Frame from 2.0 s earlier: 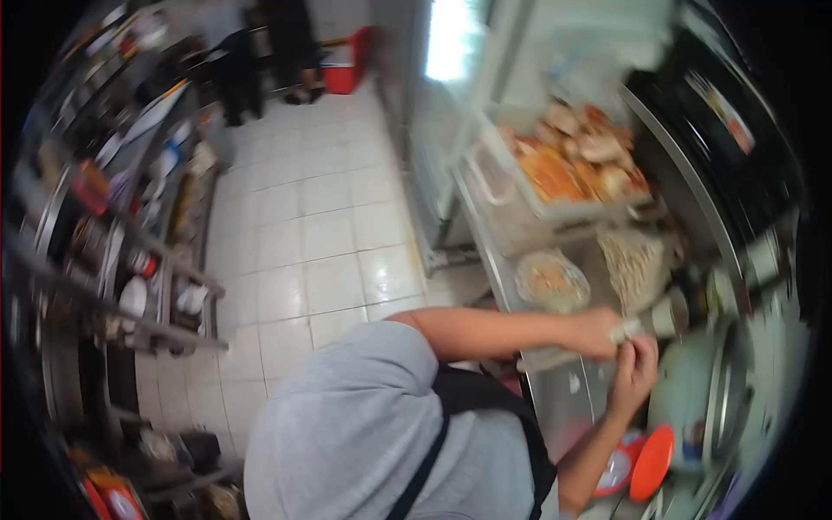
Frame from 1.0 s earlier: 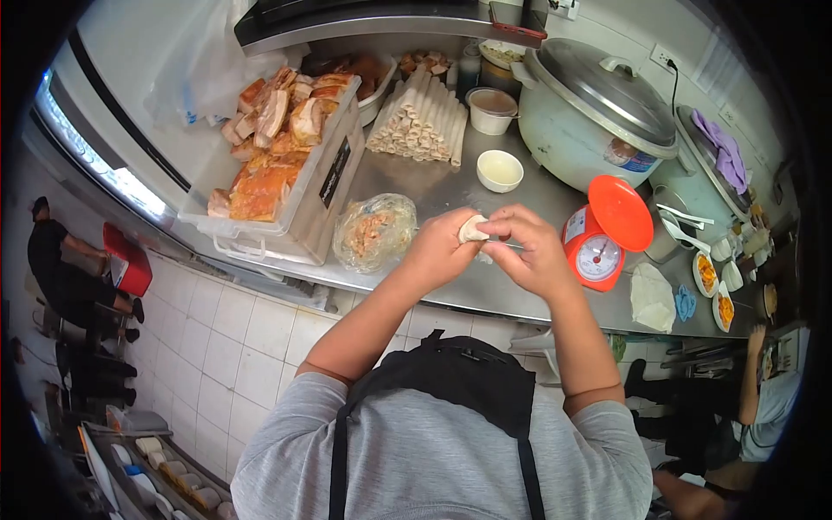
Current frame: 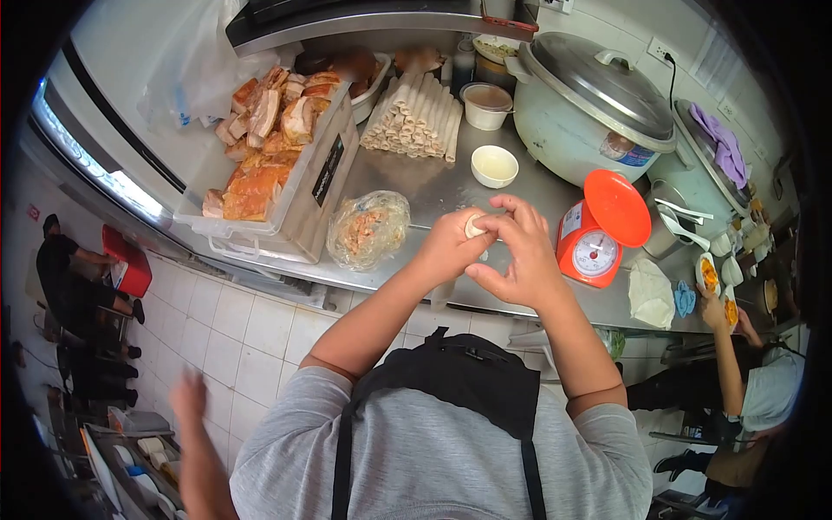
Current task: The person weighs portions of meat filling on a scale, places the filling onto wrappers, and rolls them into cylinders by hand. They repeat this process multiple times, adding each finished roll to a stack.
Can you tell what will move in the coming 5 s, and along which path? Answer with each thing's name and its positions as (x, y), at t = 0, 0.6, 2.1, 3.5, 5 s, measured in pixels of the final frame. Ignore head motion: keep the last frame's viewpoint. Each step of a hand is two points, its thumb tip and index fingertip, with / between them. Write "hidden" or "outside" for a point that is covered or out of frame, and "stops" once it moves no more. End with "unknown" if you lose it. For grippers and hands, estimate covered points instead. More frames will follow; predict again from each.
rolled spring roll: (472, 230) (478, 233) (459, 120) (463, 131) (463, 131)
clear plastic bag of filling: (368, 229) (368, 229) (382, 234) (391, 236) (415, 231)
left hand: (497, 234)/(494, 231) (453, 173)/(458, 161) (355, 237)/(328, 212) (356, 198)/(372, 198) (380, 217)/(384, 215)
right hand: (474, 270)/(483, 228) (473, 263)/(470, 236) (457, 132)/(464, 133) (381, 222)/(381, 207) (407, 259)/(385, 234)

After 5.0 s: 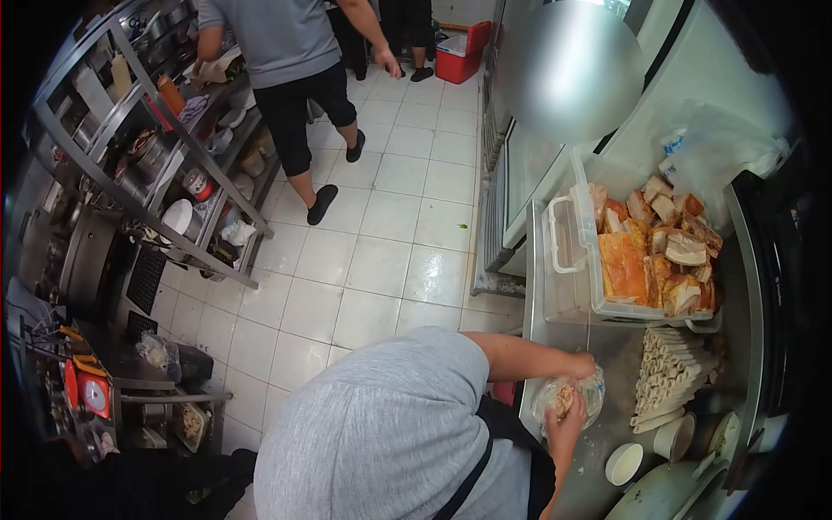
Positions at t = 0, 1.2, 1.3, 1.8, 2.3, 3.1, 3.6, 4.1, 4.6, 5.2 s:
clear plastic bag of filling: (569, 400) (566, 413) (562, 416) (570, 422) (564, 432) (563, 418) (559, 407) (562, 418) stops
portion of meat filling: hidden (553, 410) (556, 419) (569, 455) (582, 494) outside stops
left hand: (588, 374)/(588, 375) (574, 384)/(574, 384) (581, 386)/(577, 389) (587, 389)/(582, 392) (589, 390)/(585, 394) (585, 374)/(581, 376) (585, 362)/(582, 364) (585, 374)/(581, 377) (586, 384)/(585, 387) (584, 385)/(583, 388)
right hand: (553, 413)/(576, 391) (548, 421)/(558, 411) (549, 426)/(560, 417) (544, 420)/(553, 415) (586, 494)/(594, 488) outside outside (583, 518)/(587, 512) (548, 402)/(556, 402) (567, 445)/(560, 444)

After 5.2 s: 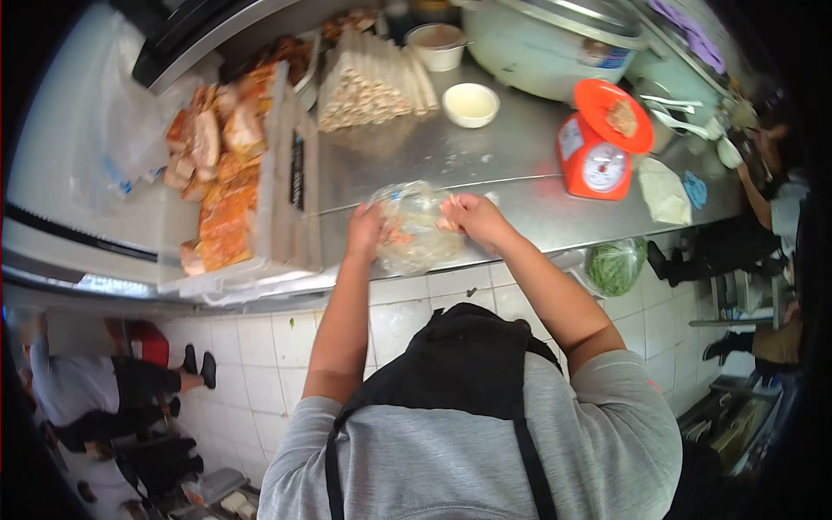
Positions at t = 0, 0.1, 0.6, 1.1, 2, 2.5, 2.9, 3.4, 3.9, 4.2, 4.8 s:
round white wrapper: (664, 191) (664, 191) (664, 191) (664, 191) (664, 191) (664, 191) (664, 191) (664, 191) (664, 191) (664, 194) (670, 221)
small lump of meat filling: (449, 214) (483, 187) (650, 119) (638, 123) stops
left hand: (378, 204)/(382, 203) (376, 204)/(381, 203) (375, 205)/(378, 202) (373, 208)/(371, 206) (374, 209)/(376, 208) (378, 209)/(379, 208) (381, 204)/(380, 203) (388, 222)/(368, 207) (614, 223)/(615, 204) (685, 215)/(687, 194) (716, 206)/(706, 207)
right hand: (445, 209)/(447, 215) (488, 172)/(482, 177) (655, 112)/(651, 100) (639, 118)/(640, 109) (642, 126)/(641, 113) (637, 119)/(637, 124) (655, 110)/(656, 104) (680, 218)/(677, 217) (687, 240)/(687, 237) (681, 248)/(683, 243) (678, 242)/(685, 207)

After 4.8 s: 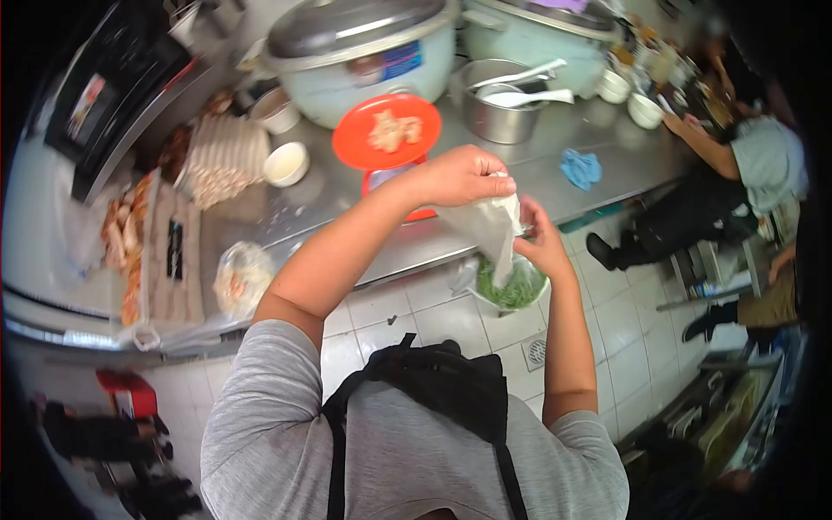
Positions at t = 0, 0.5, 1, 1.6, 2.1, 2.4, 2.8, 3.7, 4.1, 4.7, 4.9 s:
clear plastic bag of filling: (244, 278) (244, 278) (244, 278) (236, 282) (231, 295) (223, 287) (229, 283) (225, 286) (214, 283) (224, 273) (226, 268)
round white wrapper: (491, 224) (335, 260) (316, 244) (319, 258) stops
handful of meat filling: hidden hidden hidden hidden hidden hidden hidden (216, 275) (202, 281) (227, 260) (220, 266)
left hand: (509, 190)/(501, 197) (302, 217)/(301, 215) (256, 275)/(253, 259) (209, 282)/(208, 276) (205, 282)/(215, 276) (198, 281)/(212, 271) (203, 271)/(215, 266) (197, 277)/(206, 267) (197, 282)/(208, 269) (194, 271)/(200, 260) (225, 295)/(224, 277)
right hand: (506, 247)/(525, 198) (358, 262)/(359, 239) (335, 275)/(315, 261) (241, 305)/(236, 296) (210, 306)/(217, 280) (212, 285)/(221, 269) (219, 273)/(223, 266) (213, 284)/(229, 259) (210, 289)/(200, 265) (223, 248)/(231, 236) (212, 268)/(218, 252)

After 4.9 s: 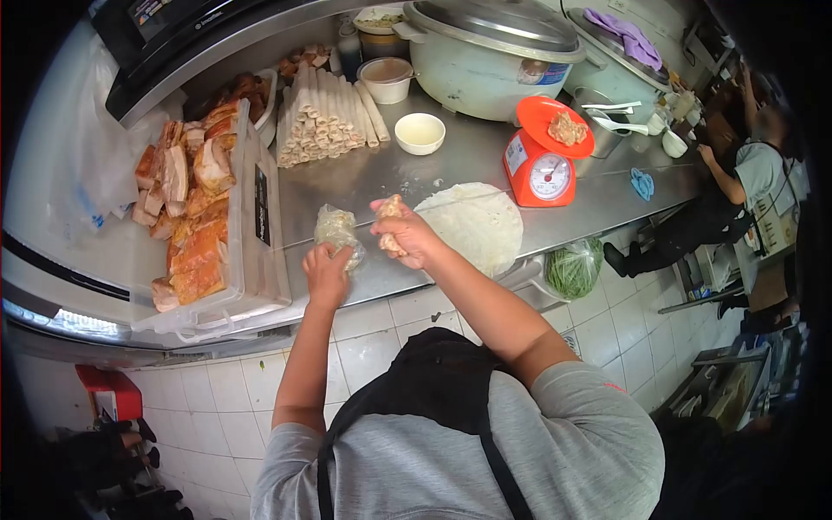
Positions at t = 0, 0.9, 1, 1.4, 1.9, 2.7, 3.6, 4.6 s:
portion of meat filling: (567, 129) (567, 129) (567, 129) (567, 129) (567, 129) (567, 129) (554, 122) (429, 244)
handful of meat filling: (390, 221) (328, 242) (333, 234) hidden hidden hidden (320, 246) (320, 246)
left hand: (339, 268)/(343, 243) (308, 218)/(326, 221) (313, 207)/(329, 213) (363, 248)/(351, 235) (370, 242)/(341, 216) (352, 259)/(344, 231) (421, 249)/(400, 246) (427, 257)/(421, 228)
right hand: (372, 223)/(373, 205) (417, 219)/(402, 216) (432, 225)/(421, 221) (486, 226)/(481, 223) (614, 125)/(609, 120) (600, 117)/(599, 107) (555, 121)/(558, 107) (427, 246)/(424, 231)

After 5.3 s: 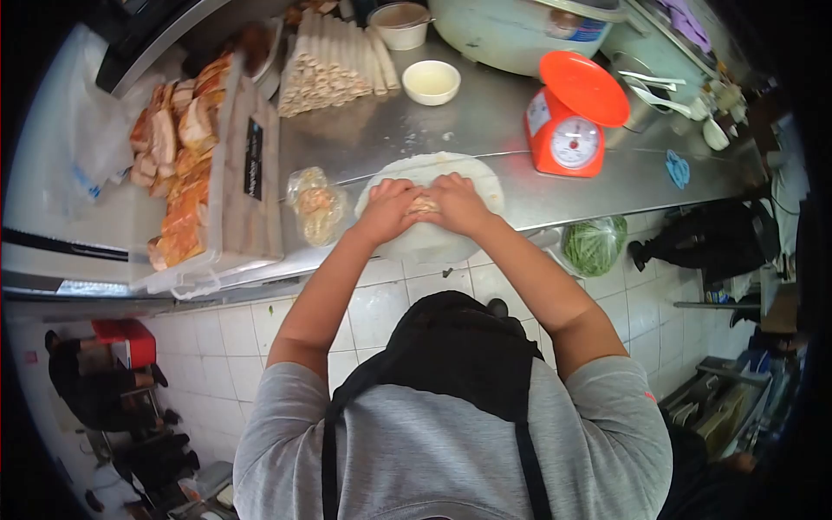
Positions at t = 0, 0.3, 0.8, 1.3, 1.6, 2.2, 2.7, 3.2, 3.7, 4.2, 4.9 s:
portion of meat filling: (422, 204) (429, 205) (424, 203) (433, 204) (435, 203) (439, 204) (452, 198) (446, 203) (450, 201) (453, 203) (473, 204)
left hand: (418, 222)/(422, 186) (424, 217)/(427, 190) (420, 218)/(421, 191) (427, 211)/(426, 189) (427, 213)/(428, 189) (432, 214)/(435, 190) (447, 208)/(447, 194) (444, 211)/(449, 189) (456, 209)/(459, 193) (451, 211)/(456, 190) (464, 208)/(464, 194)
right hand: (425, 225)/(423, 193) (431, 221)/(430, 197) (425, 221)/(428, 197) (442, 210)/(446, 194) (436, 209)/(439, 194) (441, 212)/(445, 193) (450, 206)/(453, 194) (448, 218)/(449, 189) (461, 203)/(465, 192) (454, 217)/(458, 195) (502, 215)/(503, 203)

